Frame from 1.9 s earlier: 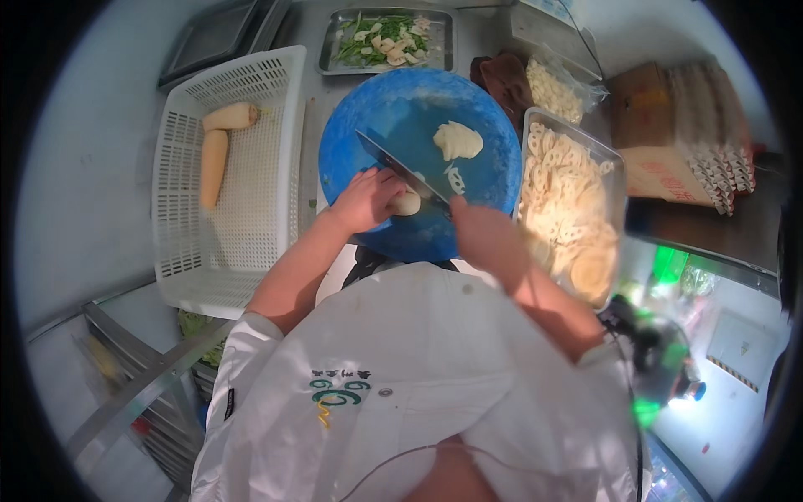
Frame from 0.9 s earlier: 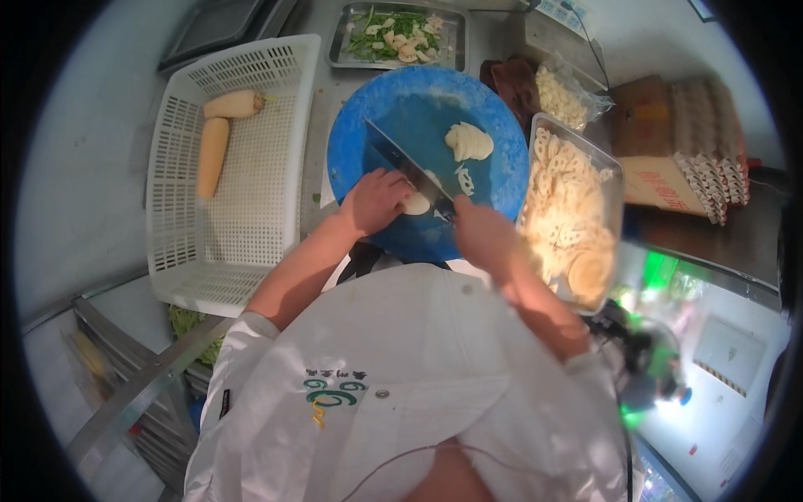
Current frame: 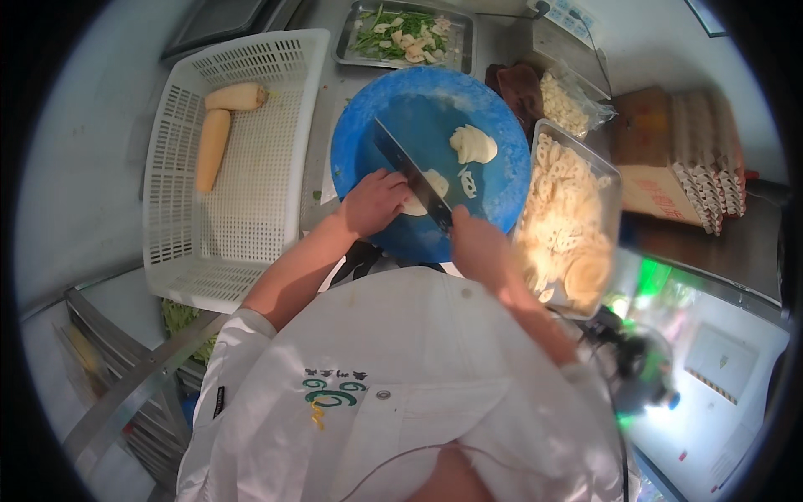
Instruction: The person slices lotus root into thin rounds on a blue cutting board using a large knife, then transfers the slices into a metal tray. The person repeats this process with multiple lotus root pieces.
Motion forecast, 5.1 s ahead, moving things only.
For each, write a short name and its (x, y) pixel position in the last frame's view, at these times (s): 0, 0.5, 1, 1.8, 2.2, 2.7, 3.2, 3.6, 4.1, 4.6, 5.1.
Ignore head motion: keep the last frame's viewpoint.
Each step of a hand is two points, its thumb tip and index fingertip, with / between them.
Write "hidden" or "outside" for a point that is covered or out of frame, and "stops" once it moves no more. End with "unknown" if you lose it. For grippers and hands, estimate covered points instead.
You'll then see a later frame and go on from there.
large steel cleaver: (412, 171) (399, 164) (397, 163) (444, 174) (422, 153) (417, 155) (415, 157) (409, 152) (401, 153) (400, 156) (420, 177)
short lotus root piece: (412, 203) (407, 203) (404, 202) (434, 191) (430, 192) (430, 194) (425, 194) (424, 194) stops
left hand: (399, 206)/(406, 199) (398, 205)/(404, 198) (391, 206)/(397, 199) (424, 192)/(428, 188) (420, 195)/(422, 190) (421, 196)/(422, 192) (414, 198)/(417, 194) (415, 198)/(418, 194) (411, 202)/(414, 198) stops
right hand: (457, 229)/(462, 223) (440, 224)/(445, 220) (433, 223)/(439, 217) (491, 232)/(496, 230) (467, 212)/(466, 207) (464, 215)/(465, 210) (466, 217)/(467, 211) (453, 212)/(456, 209) (448, 215)/(449, 209) (447, 214)/(448, 209) (464, 230)/(472, 228)

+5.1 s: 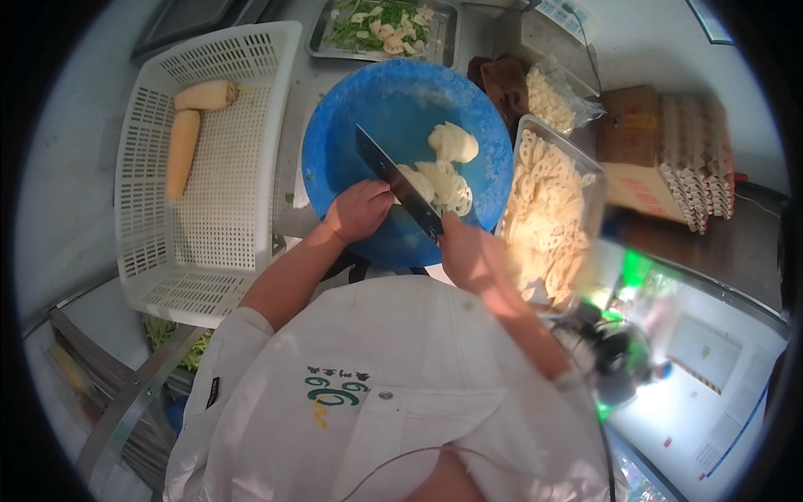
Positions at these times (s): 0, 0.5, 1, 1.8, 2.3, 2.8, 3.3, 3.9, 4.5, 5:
large steel cleaver: (397, 181) (384, 168) (432, 142) (459, 197) (479, 211) (433, 175) (542, 215) (553, 287) (574, 253) (577, 254)
pile of lotus root slices: (445, 172) (445, 172) (425, 175) (435, 177) (459, 165) (461, 164) (582, 216) (568, 229) (579, 218) (579, 218)
left hand: (386, 204)/(390, 201) (388, 204)/(391, 200) (371, 188)/(371, 181) (425, 142)/(421, 101) (443, 201)/(459, 149) (447, 187)/(455, 149) (546, 230)/(566, 206) (537, 224)/(560, 208) (373, 172)/(386, 158) (538, 243)/(561, 233)
right hand: (443, 236)/(451, 234) (430, 225)/(436, 222) (451, 216)/(459, 215) (481, 281)/(483, 265) (464, 256)/(470, 253) (426, 227)/(436, 227) (521, 258)/(519, 253) (526, 320)/(525, 320) (548, 288)/(547, 286) (547, 288)/(546, 286)

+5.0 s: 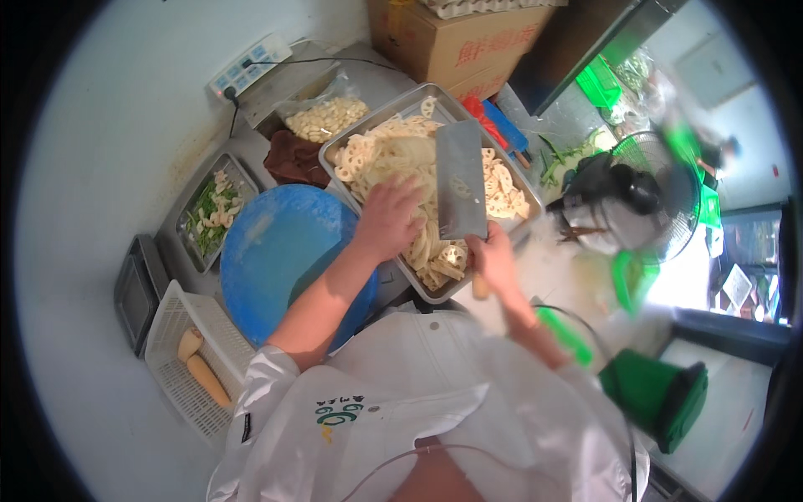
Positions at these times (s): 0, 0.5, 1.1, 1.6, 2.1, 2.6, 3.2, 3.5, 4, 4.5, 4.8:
large steel cleaver: (460, 179) (400, 210) (338, 244) (332, 290) (326, 253) (313, 258) (282, 270) (274, 285) (265, 284) (266, 283) (271, 281)
long peeled lotus root: (208, 380) (208, 380) (213, 371) (206, 384) (278, 292) (277, 282) (278, 290) (279, 290) stops
left hand: (414, 220)/(418, 191) (328, 247)/(307, 221) (234, 380)/(225, 391) (217, 390)/(221, 381) (286, 326)/(258, 301) (290, 306)/(274, 282) (300, 302)/(275, 291) (302, 297)/(276, 288) (307, 296)/(279, 285) (307, 298)/(279, 287) (238, 277)/(226, 272)
right hand: (468, 236)/(469, 234) (502, 240)/(506, 231) (388, 279)/(390, 275) (384, 297)/(387, 289) (365, 280)/(362, 258) (361, 285)/(357, 263) (340, 288)/(340, 276) (331, 299)/(327, 286) (322, 299)/(322, 292) (320, 294)/(320, 289) (321, 291)/(321, 286)

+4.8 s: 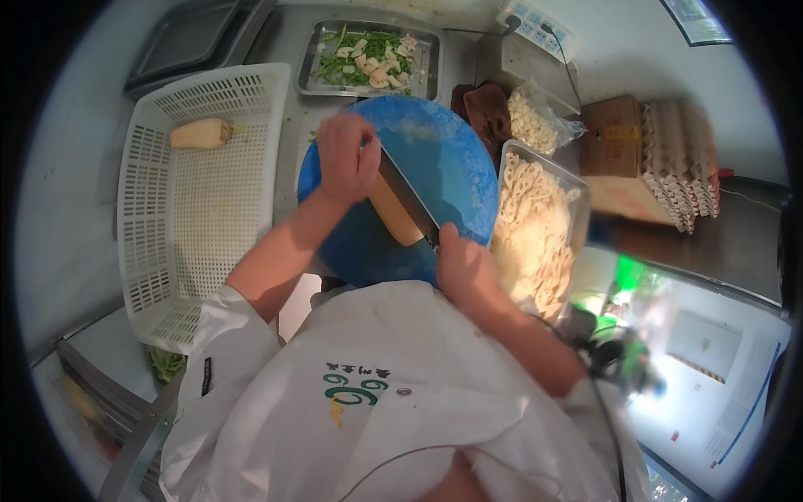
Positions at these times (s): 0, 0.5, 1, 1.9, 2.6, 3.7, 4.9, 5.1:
large steel cleaver: (404, 191) (406, 191) (400, 182) (393, 185) (400, 191) (386, 212) (433, 186) (455, 181)
long peeled lotus root: (390, 205) (390, 205) (385, 196) (385, 199) (390, 212) (390, 212) (384, 182) (390, 208)
lotus root half: hidden hidden hidden hidden hidden (402, 216) (437, 157) (454, 150)
left hand: (387, 155)/(379, 135) (430, 144)/(430, 116) (389, 219)/(389, 204) (394, 226)/(394, 201) (396, 193)/(392, 171) (426, 171)/(420, 147) (369, 212)/(362, 184) (378, 221)/(392, 191)
right hand: (449, 252)/(450, 246) (451, 253)/(450, 246) (451, 253)/(450, 247) (445, 257)/(445, 246) (440, 255)/(441, 247) (420, 258)/(420, 250) (457, 239)/(462, 234) (470, 234)/(478, 226)

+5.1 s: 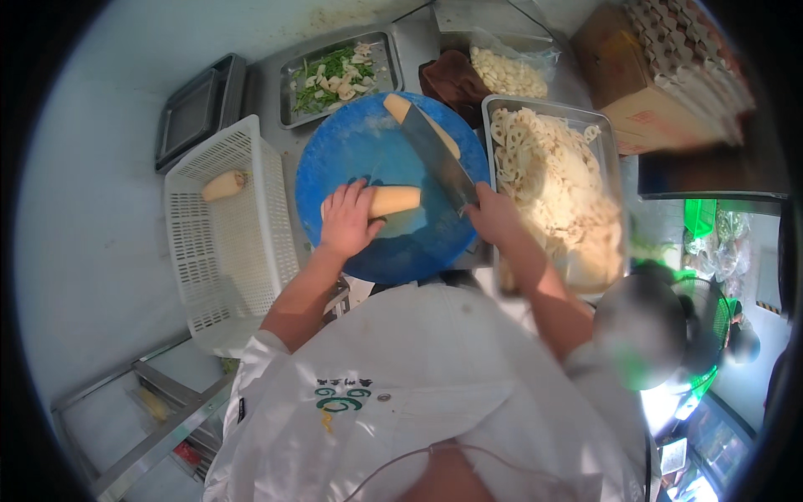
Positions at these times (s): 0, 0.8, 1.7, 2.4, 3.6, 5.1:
large steel cleaver: (437, 157) (387, 183) (382, 182) (376, 178) (368, 184) (359, 188)
long peeled lotus root: (376, 201) (358, 208) (358, 210) (356, 211) (352, 212) (346, 217)
left hand: (374, 216)/(373, 185) (375, 212)/(380, 206) (378, 209)/(385, 206) (377, 210)/(384, 206) (374, 213)/(376, 209) (367, 218)/(366, 216)
right hand: (469, 205)/(478, 195) (449, 227)/(449, 222) (440, 221)/(438, 216) (427, 220)/(432, 211) (418, 225)/(421, 218) (411, 225)/(413, 217)

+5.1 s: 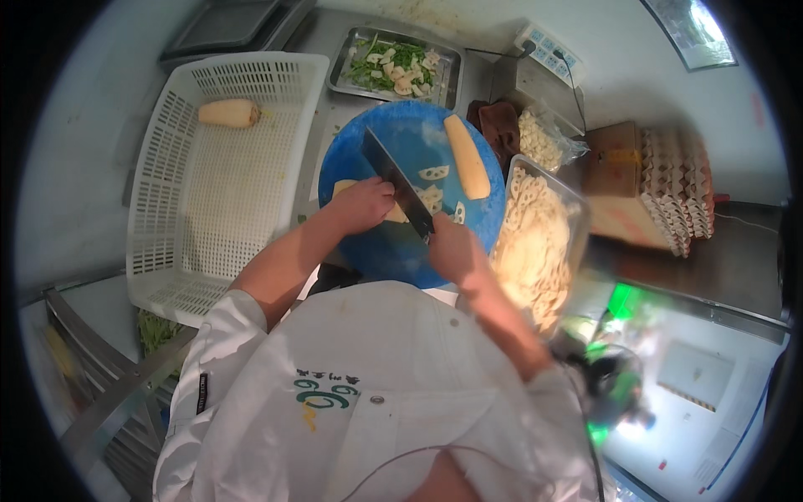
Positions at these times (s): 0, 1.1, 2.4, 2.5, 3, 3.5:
large steel cleaver: (397, 182) (442, 188) (416, 186) (421, 189) (408, 180) (405, 177)
long peeled lotus root: (368, 203) (399, 207) (392, 208) stops
left hand: (384, 213)/(384, 210) (399, 219)/(414, 200) (395, 217)/(404, 207) (396, 216)/(404, 207) (392, 211)/(402, 208) (390, 212)/(398, 205)
right hand: (435, 236)/(437, 230) (463, 245)/(468, 235) (455, 236)/(456, 232) (457, 240)/(459, 237) (444, 238)/(445, 234) (438, 235)/(441, 231)

